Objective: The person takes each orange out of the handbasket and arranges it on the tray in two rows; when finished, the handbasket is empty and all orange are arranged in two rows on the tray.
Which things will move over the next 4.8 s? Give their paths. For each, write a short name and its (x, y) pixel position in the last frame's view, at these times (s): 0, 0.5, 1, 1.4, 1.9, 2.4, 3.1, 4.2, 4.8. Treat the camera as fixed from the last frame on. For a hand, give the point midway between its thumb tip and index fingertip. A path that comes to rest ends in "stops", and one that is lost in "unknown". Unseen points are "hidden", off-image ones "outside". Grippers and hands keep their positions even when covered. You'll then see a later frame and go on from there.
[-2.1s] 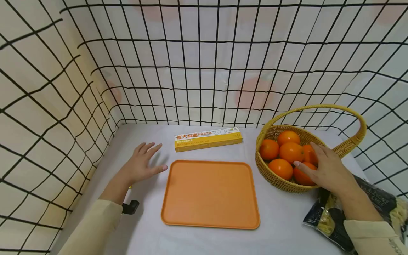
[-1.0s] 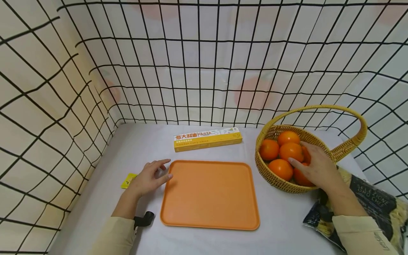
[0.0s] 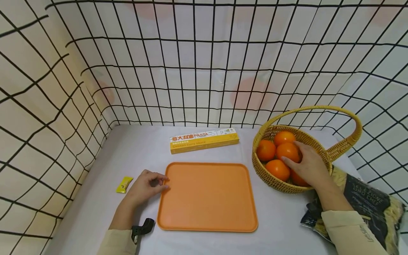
orange: (288, 152) (288, 152) (288, 153) (289, 152) (290, 152) (289, 153) (259, 163) (217, 172) (205, 173)
right hand: (290, 149) (290, 150) (290, 150) (290, 149) (291, 147) (291, 149) (261, 162) (219, 170) (205, 172)

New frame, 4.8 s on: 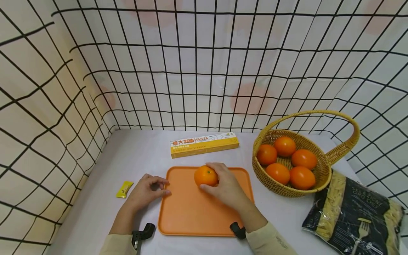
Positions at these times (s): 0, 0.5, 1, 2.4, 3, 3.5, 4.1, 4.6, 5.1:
orange: (206, 177) (190, 173) (179, 172) (176, 172) stops
right hand: (205, 175) (190, 171) (180, 170) (177, 168) (194, 165) (224, 167) (262, 166) (281, 163) (280, 167)

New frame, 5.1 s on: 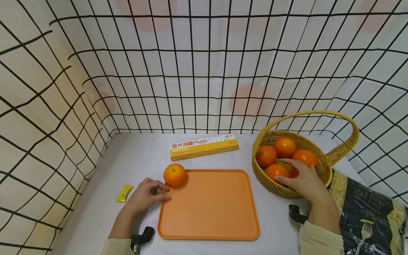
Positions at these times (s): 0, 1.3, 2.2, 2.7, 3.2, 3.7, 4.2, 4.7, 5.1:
orange: (277, 174) (277, 174) (279, 166) (272, 165) (254, 167) (236, 168) (224, 174) (216, 178) (214, 175)
right hand: (279, 168) (276, 170) (281, 161) (274, 160) (254, 162) (235, 166) (224, 174) (216, 173) (213, 171)

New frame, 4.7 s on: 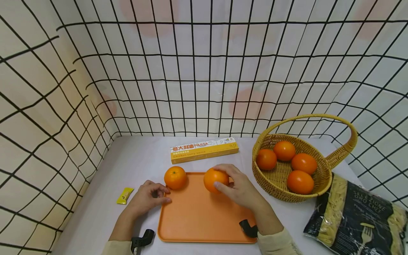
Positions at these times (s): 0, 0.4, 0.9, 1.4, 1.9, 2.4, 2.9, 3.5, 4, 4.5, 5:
orange: (216, 180) (214, 178) (209, 178) stops
right hand: (216, 175) (213, 174) (208, 174) (206, 176) (207, 174) (207, 174) (208, 174) (219, 170) (236, 171) (263, 172) (287, 173)

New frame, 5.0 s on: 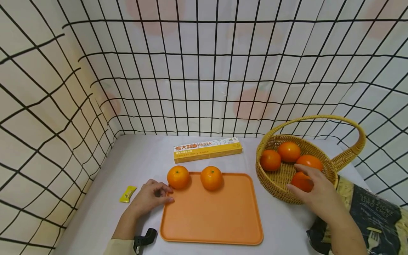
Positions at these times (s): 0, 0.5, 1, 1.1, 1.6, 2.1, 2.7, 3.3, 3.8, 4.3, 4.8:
orange: (304, 183) (304, 183) (304, 184) (304, 184) (304, 183) (305, 184) (305, 183) (309, 177) (295, 172) (283, 175) (268, 175)
right hand: (291, 174) (307, 176) (305, 179) (305, 179) (304, 180) (304, 181) (305, 181) (311, 174) (298, 172) (284, 173) (269, 172)

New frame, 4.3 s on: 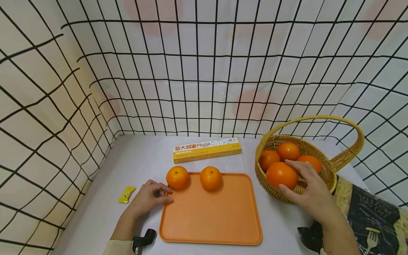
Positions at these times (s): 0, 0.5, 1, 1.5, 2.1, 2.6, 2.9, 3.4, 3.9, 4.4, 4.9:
orange: (282, 176) (267, 175) (252, 176) (243, 177) (240, 182) (241, 182) stops
right hand: (282, 173) (268, 172) (253, 173) (242, 174) (238, 179) (240, 179) (241, 177) (242, 176) (242, 175) (245, 177) (257, 175)

